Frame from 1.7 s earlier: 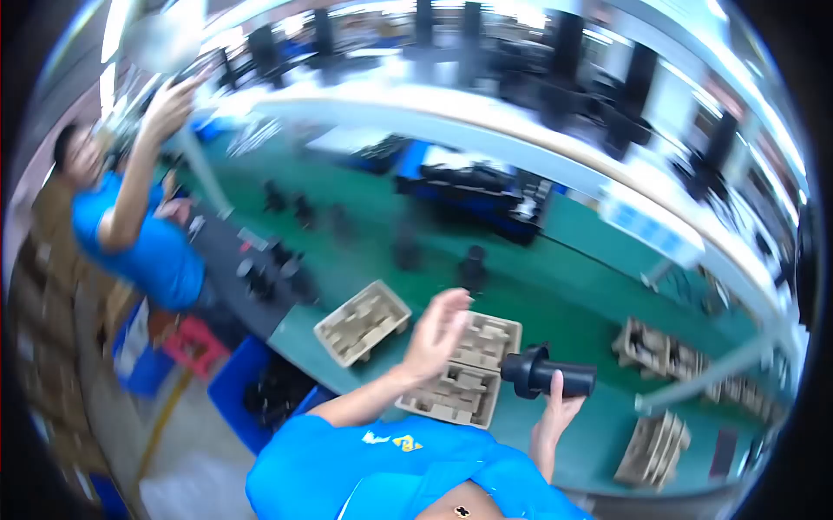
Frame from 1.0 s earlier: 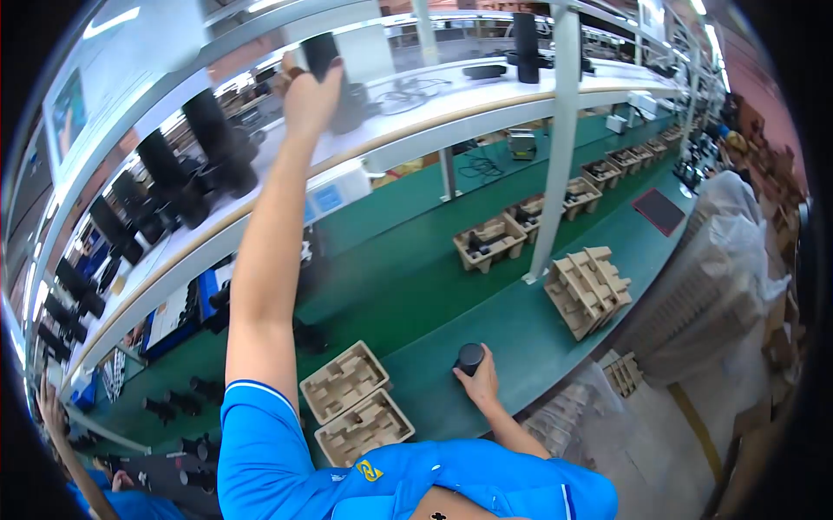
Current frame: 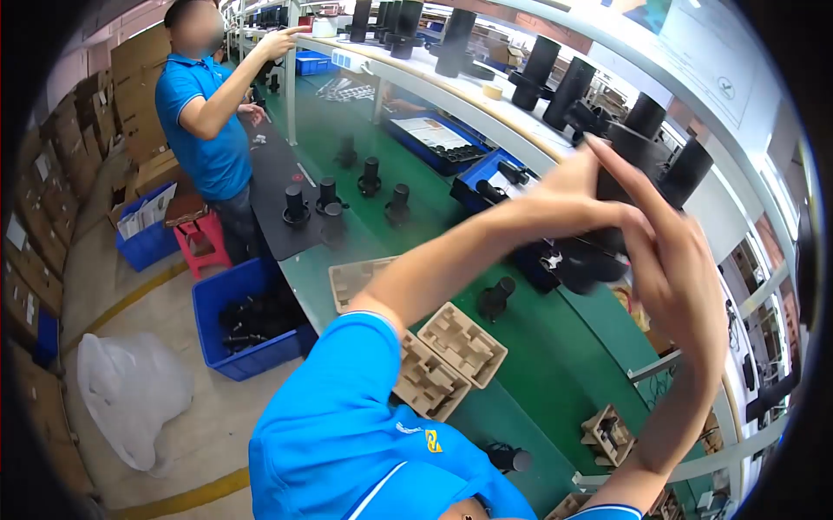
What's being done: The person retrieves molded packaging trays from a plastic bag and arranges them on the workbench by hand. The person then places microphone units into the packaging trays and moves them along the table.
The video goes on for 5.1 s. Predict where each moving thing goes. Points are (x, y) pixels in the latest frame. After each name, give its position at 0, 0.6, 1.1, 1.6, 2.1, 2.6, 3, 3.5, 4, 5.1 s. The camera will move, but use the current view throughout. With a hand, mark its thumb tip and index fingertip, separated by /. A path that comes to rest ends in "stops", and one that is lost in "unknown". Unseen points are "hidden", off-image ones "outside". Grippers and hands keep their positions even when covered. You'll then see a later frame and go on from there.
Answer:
black microphone with ring mount: (609, 201) (436, 148) (467, 166) (463, 170) (463, 212) (558, 160) (563, 222) (563, 310) (560, 367) (445, 352)
black microphone with ring mount: (682, 175) (682, 175) (682, 175) (682, 175) (675, 187) (692, 208) (699, 259) (649, 346) (619, 394) (476, 332)
left hand: (631, 220)/(613, 154) (420, 97)/(443, 111) (434, 122)/(459, 124) (414, 138)/(445, 154) (467, 161)/(477, 160) (597, 101)/(599, 123) (592, 172)/(610, 209) (603, 239)/(613, 285) (595, 306)/(602, 347) (418, 294)/(467, 306)
right hand: (625, 235)/(602, 167) (521, 342)/(519, 251) (694, 411)/(705, 348) (681, 196)/(710, 197) (681, 144)/(720, 147) (713, 175)/(713, 187) (737, 230)/(725, 224) (702, 302)/(672, 284) (668, 365)/(658, 347) (771, 360)/(774, 373)

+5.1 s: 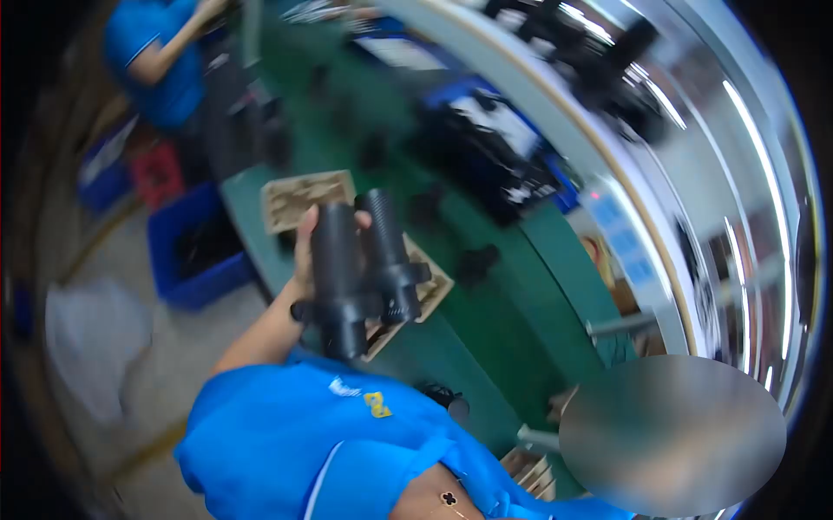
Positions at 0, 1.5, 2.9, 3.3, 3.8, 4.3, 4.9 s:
black microphone with ring mount: (337, 277) (185, 260) hidden hidden hidden hidden hidden
black microphone with ring mount: (389, 256) (221, 251) hidden hidden hidden hidden hidden
black microphone with ring mount: (478, 264) (478, 264) (478, 264) (478, 264) (495, 305) (458, 342) (420, 359)
left hand: (308, 204)/(367, 221) (174, 253)/(178, 271) unknown
right hand: (743, 362)/(743, 377) (218, 240)/(222, 247) unknown

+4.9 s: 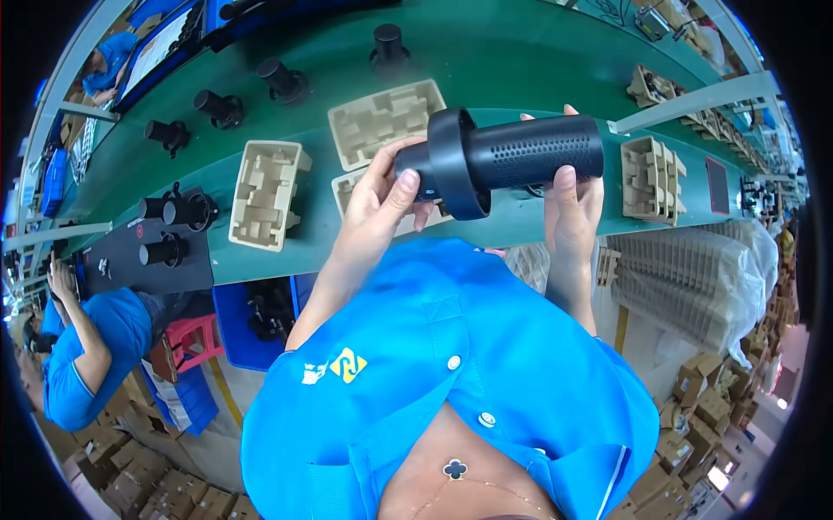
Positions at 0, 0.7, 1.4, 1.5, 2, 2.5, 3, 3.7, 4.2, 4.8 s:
black microphone with ring mount: (534, 190) (534, 190) (534, 190) (534, 190) (534, 190) (534, 190) (534, 190) (534, 190) (560, 170) (608, 166)
black microphone with ring mount: (497, 159) (482, 159) (465, 163) (460, 163) (424, 167) (382, 171) (353, 164) (383, 131) (499, 86) (618, 86)
beige molded pulp tray: (385, 122) (385, 122) (385, 122) (385, 122) (385, 122) (385, 122) (385, 122) (390, 122) (507, 81) (619, 85)
left hand: (415, 167)/(425, 141) (402, 174)/(414, 159) (405, 194)/(379, 128) (401, 189)/(379, 125) (348, 157)/(355, 125) (303, 144)/(338, 122) (286, 146)/(309, 121) (346, 141)/(337, 135) (434, 92)/(419, 75) (599, 71)/(580, 65)
right hand: (568, 161)/(571, 111) (551, 160)/(545, 119) (544, 172)/(540, 120) (538, 172)/(529, 127) (496, 160)/(480, 170) (413, 169)/(401, 179) (388, 165)/(382, 170) (453, 115)/(458, 82) (545, 175)/(588, 163) (623, 161)/(625, 154)

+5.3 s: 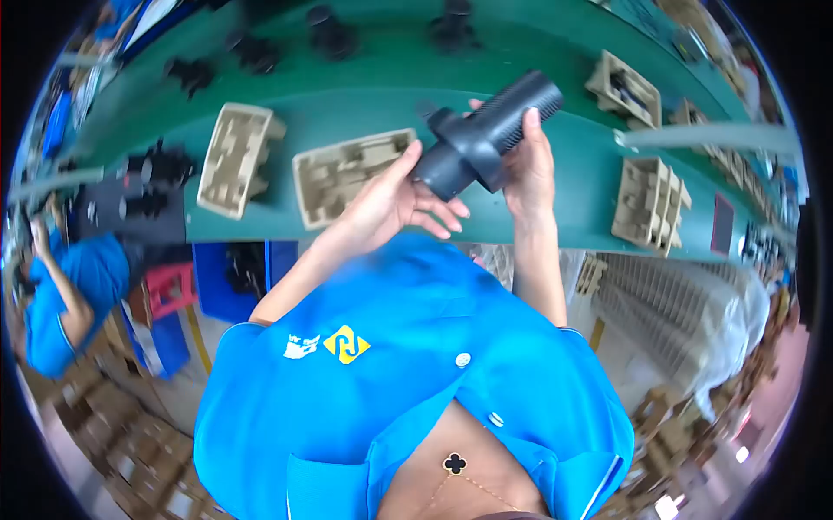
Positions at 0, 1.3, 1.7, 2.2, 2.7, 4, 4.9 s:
black microphone with ring mount: (485, 134) (387, 158) (374, 163) (340, 178) (348, 187) (596, 67) (596, 67)
black microphone with ring mount: (453, 26) (453, 26) (453, 26) (453, 26) (453, 26) (559, 178) (449, 141)
beige molded pulp tray: (354, 177) (354, 177) (354, 177) (354, 177) (364, 179) (597, 70) (597, 70)
left hand: (410, 139)/(459, 183) (330, 197)/(322, 141) (333, 207)/(312, 148) (309, 215)/(299, 158) (309, 201)/(291, 180) (413, 58)/(394, 31) (313, 132)/(363, 153)
right hand: (536, 110)/(499, 97) (455, 146)/(453, 113) (433, 164)/(449, 108) (383, 196)/(398, 137) (414, 140)/(443, 97) (589, 193)/(607, 185) (507, 155)/(522, 109)

